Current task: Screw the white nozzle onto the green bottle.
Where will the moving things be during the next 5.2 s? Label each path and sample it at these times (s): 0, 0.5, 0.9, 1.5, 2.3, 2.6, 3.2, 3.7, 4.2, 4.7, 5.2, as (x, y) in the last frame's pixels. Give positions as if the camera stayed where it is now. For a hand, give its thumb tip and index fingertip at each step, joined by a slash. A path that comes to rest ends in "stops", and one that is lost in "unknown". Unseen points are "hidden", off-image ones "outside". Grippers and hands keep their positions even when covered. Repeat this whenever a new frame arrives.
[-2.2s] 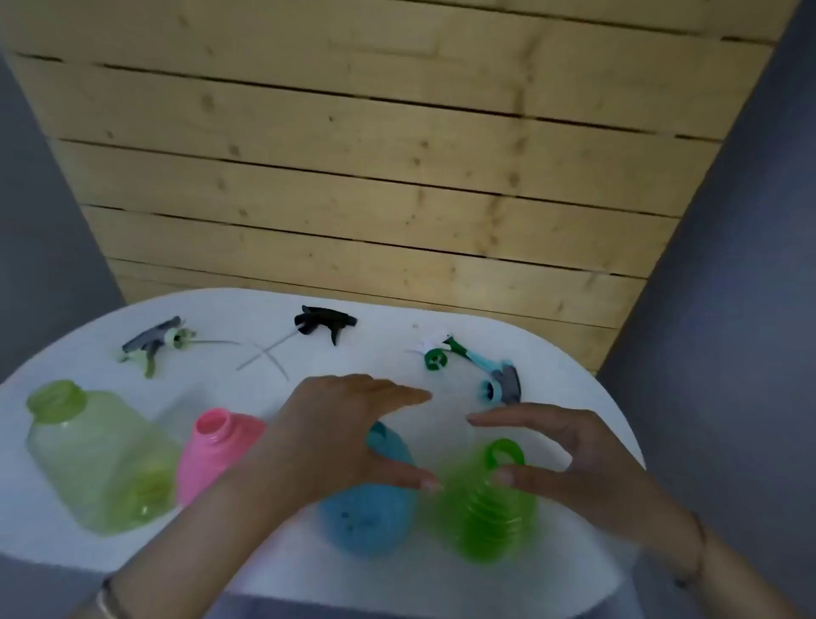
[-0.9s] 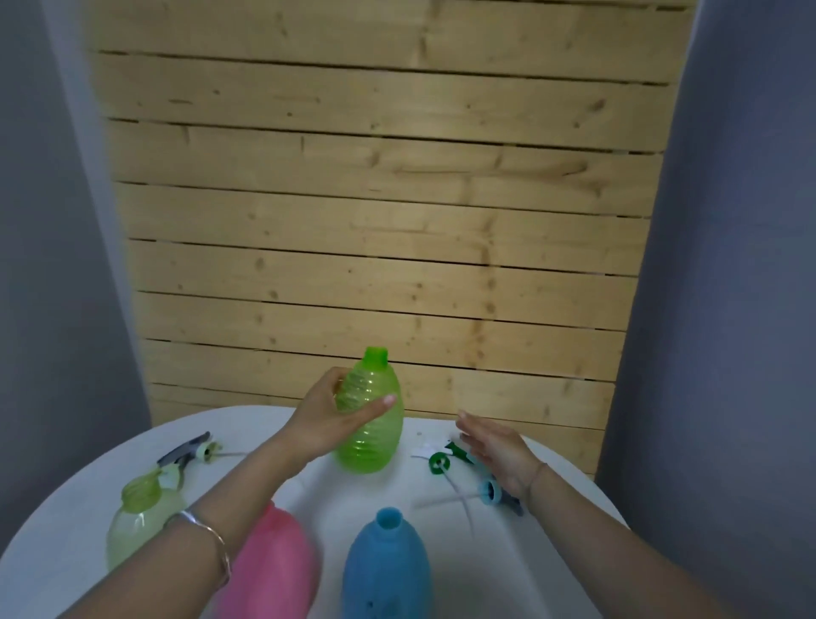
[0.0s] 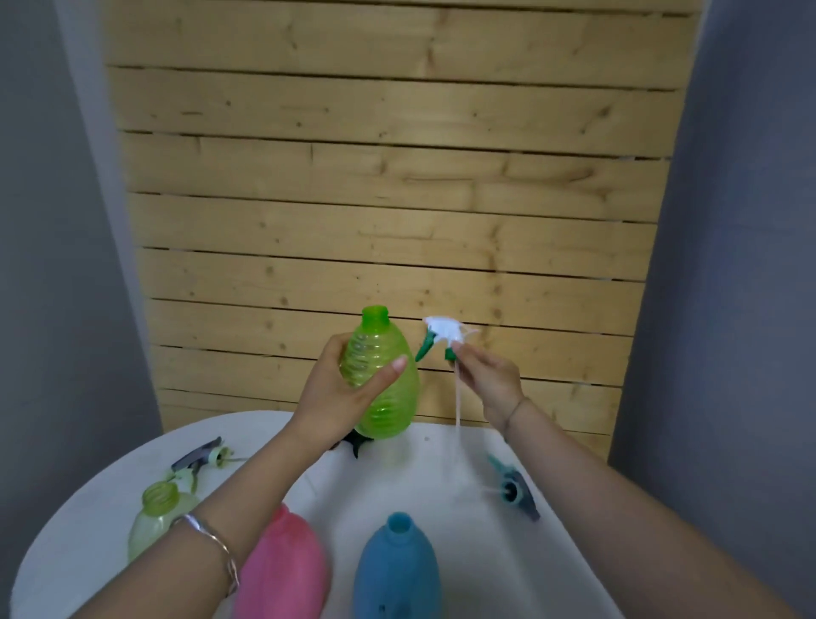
green ribbed bottle: (380, 376) (462, 463) (539, 523) outside outside stops
white spray nozzle with green trigger: (442, 333) (644, 108) (662, 95) (552, 499) (529, 520) (533, 532) stops
left hand: (403, 359)/(375, 337) (512, 451)/(463, 399) (593, 502)/(529, 439) outside/(536, 556) (518, 456)/(492, 476) (545, 530)/(545, 508) stops
right hand: (450, 349)/(451, 354) (642, 167)/(624, 161) (660, 173)/(631, 164) (552, 554)/(540, 529) (533, 571)/(519, 545) (536, 577)/(522, 546) (529, 574)/(527, 531) (530, 583)/(510, 537) (524, 575)/(523, 539) (521, 575)/(524, 531) (539, 579)/(525, 542)

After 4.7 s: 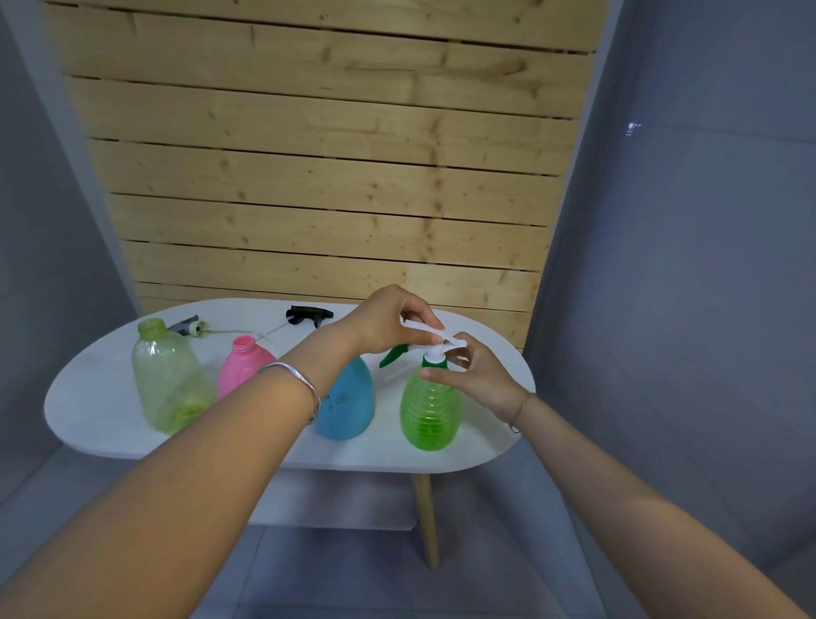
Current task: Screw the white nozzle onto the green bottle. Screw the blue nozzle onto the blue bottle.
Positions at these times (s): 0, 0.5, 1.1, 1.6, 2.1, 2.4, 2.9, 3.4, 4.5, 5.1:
blue bottle: (345, 398) (345, 398) (345, 398) (345, 398) (345, 398) (345, 398) (345, 398) (333, 366) (413, 316) (370, 315)
blue and gray spray nozzle: (410, 345) (410, 345) (410, 345) (410, 345) (410, 345) (410, 345) (410, 345) (410, 345) (447, 316) (477, 249)
left hand: (439, 339)/(442, 330) (439, 339)/(442, 330) (422, 360)/(402, 310) (464, 417)/(433, 371) (451, 418)/(415, 375) (427, 419)/(406, 372) (366, 389)/(316, 335) (364, 369)/(328, 329) (424, 343)/(407, 308) (386, 332)/(366, 296)
right hand: (424, 372)/(431, 350) (436, 374)/(429, 354) (440, 369)/(438, 350) (433, 374)/(425, 357) (420, 368)/(426, 349) (420, 370)/(419, 350) (405, 361)/(418, 344) (443, 340)/(453, 319) (439, 334)/(441, 346) (488, 283)/(494, 279)

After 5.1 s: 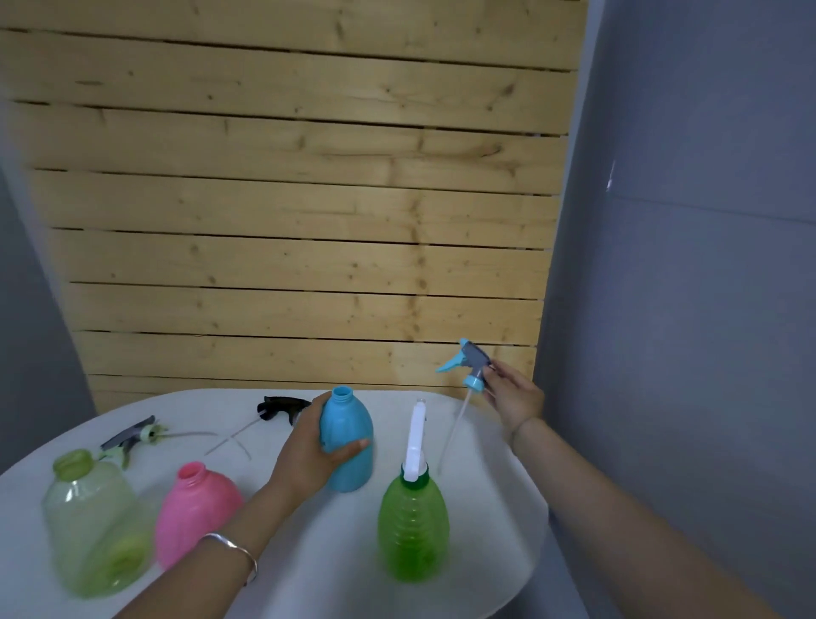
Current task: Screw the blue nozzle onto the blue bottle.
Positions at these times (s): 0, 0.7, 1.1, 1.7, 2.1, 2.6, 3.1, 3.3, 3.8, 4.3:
blue bottle: (345, 440) (303, 508) (295, 553) (302, 566) (301, 564) (305, 562) stops
blue and gray spray nozzle: (471, 361) (324, 287) (244, 467) (272, 476) (282, 475) (278, 493) (265, 483) (267, 480) (295, 463) (301, 465)
left hand: (369, 439)/(345, 395) (344, 500)/(312, 433) (340, 543)/(308, 473) (346, 558)/(313, 489) stops
right hand: (482, 371)/(488, 365) (375, 311)/(383, 287) (312, 457)/(313, 435) (283, 502)/(301, 474) (290, 524)/(315, 469) (306, 449)/(340, 402) (308, 457)/(321, 429) (295, 484)/(320, 435) (280, 509)/(312, 473) (286, 502)/(294, 475)

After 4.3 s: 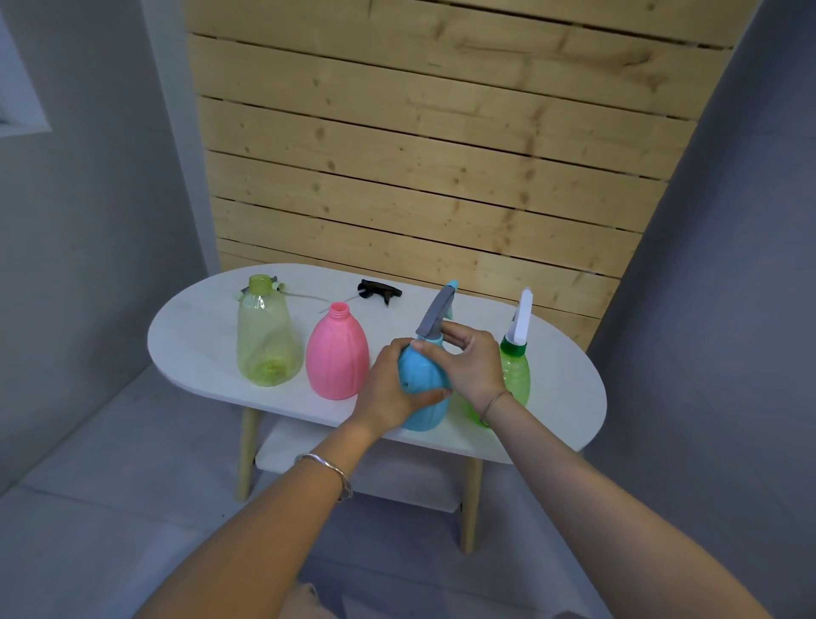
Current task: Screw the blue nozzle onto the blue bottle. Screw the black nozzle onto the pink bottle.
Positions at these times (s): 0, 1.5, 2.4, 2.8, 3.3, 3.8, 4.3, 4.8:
blue bottle: (423, 385) (434, 370) stops
pink bottle: (338, 354) (338, 354) (338, 354) (343, 351) (258, 224) (269, 258) (253, 228) (297, 210)
blue and gray spray nozzle: (436, 313) (444, 298) (452, 284) stops
black spray nozzle: (379, 291) (379, 291) (379, 291) (379, 291) (379, 291) (373, 284) (354, 222) (373, 35)
left hand: (450, 389)/(420, 343) (447, 392)/(424, 337) (378, 320)/(335, 273) (367, 367)/(337, 311) (280, 245)/(256, 184) (285, 278)/(271, 225) (277, 248)/(252, 193) (337, 235)/(302, 155)
right hand: (414, 341)/(418, 326) (483, 380)/(536, 334) (444, 308)/(504, 228) (376, 247)/(395, 215) (346, 234)/(356, 258) (354, 272)/(374, 293) (341, 216)/(357, 240) (349, 54)/(358, 75)

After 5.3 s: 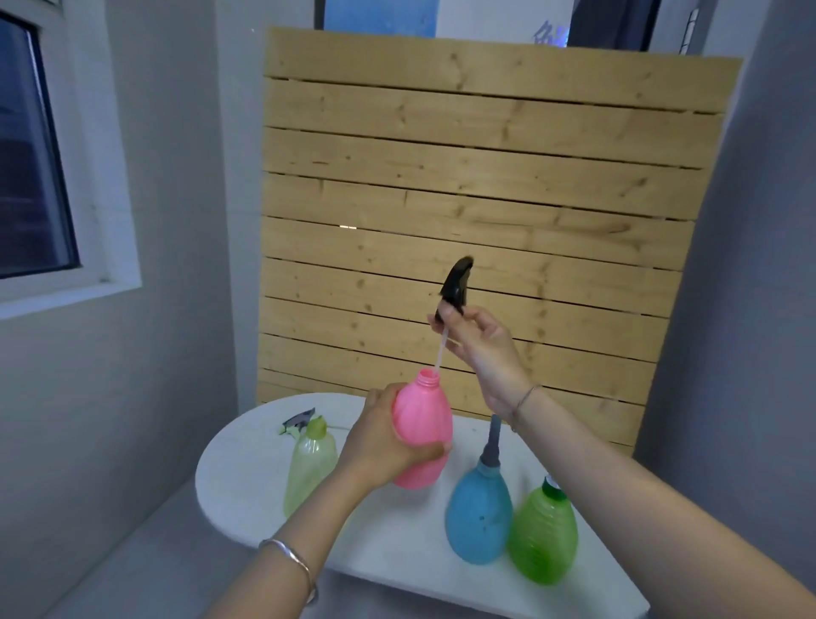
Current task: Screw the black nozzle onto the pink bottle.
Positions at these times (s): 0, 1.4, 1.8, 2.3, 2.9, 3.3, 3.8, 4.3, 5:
pink bottle: (422, 430) (404, 521) (405, 521) (405, 521) (405, 522) (406, 521) (406, 520) (406, 516) (396, 511)
black spray nozzle: (455, 286) (413, 448) (418, 460) (418, 457) (400, 446) (410, 446) (418, 450) (408, 448) (400, 443)
left hand: (449, 447)/(411, 383) (432, 533)/(398, 472) (434, 533)/(397, 473) (432, 536)/(396, 473) (433, 533)/(398, 472) (434, 532)/(399, 473) (433, 534)/(399, 472) (435, 529)/(389, 472) (422, 529)/(379, 470)
right hand: (440, 306)/(439, 311) (402, 441)/(401, 443) (392, 428)/(399, 437) (427, 490)/(399, 440) (418, 475)/(412, 446) (411, 473)/(404, 413) (418, 423)/(419, 417) (400, 478)/(411, 467) (393, 474)/(403, 461)

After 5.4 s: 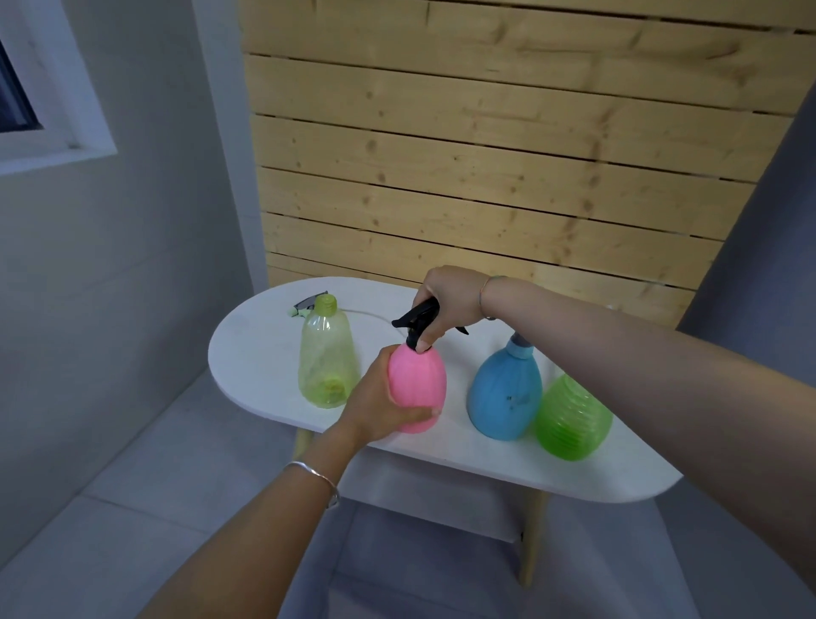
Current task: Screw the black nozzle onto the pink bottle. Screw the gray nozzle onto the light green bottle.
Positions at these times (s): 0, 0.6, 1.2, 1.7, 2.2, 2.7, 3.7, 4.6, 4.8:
pink bottle: (416, 387) (427, 389) (438, 379) (442, 379) (439, 381) (429, 387) stops
light green translucent bottle: (328, 354) (328, 354) (328, 354) (328, 354) (328, 354) (328, 354) (251, 313) (285, 337) (314, 342)
blue and gray spray nozzle: (520, 342) (520, 342) (528, 318) (526, 317) (521, 321) (524, 323) (524, 323) hidden hidden
black spray nozzle: (422, 316) (439, 314) (449, 308) (448, 306) (446, 309) (447, 316) stops
gray spray nozzle with light green trigger: (307, 304) (307, 304) (307, 304) (307, 304) (307, 304) (307, 304) (307, 304) (300, 144) (329, 100)
left hand: (438, 410)/(407, 347) (454, 396)/(399, 345) (475, 383)/(412, 332) (467, 376)/(424, 339) (465, 377)/(423, 340) (429, 328)/(384, 273) (277, 313)/(243, 284) (312, 341)/(283, 313) (340, 349)/(311, 316)
right hand: (415, 349)/(421, 334) (471, 297)/(466, 259) (523, 346)/(517, 282) (522, 345)/(518, 281) (516, 346)/(516, 286) (491, 310)/(493, 240) (313, 292)/(328, 289) (310, 167)/(320, 148) (332, 135)/(351, 119)

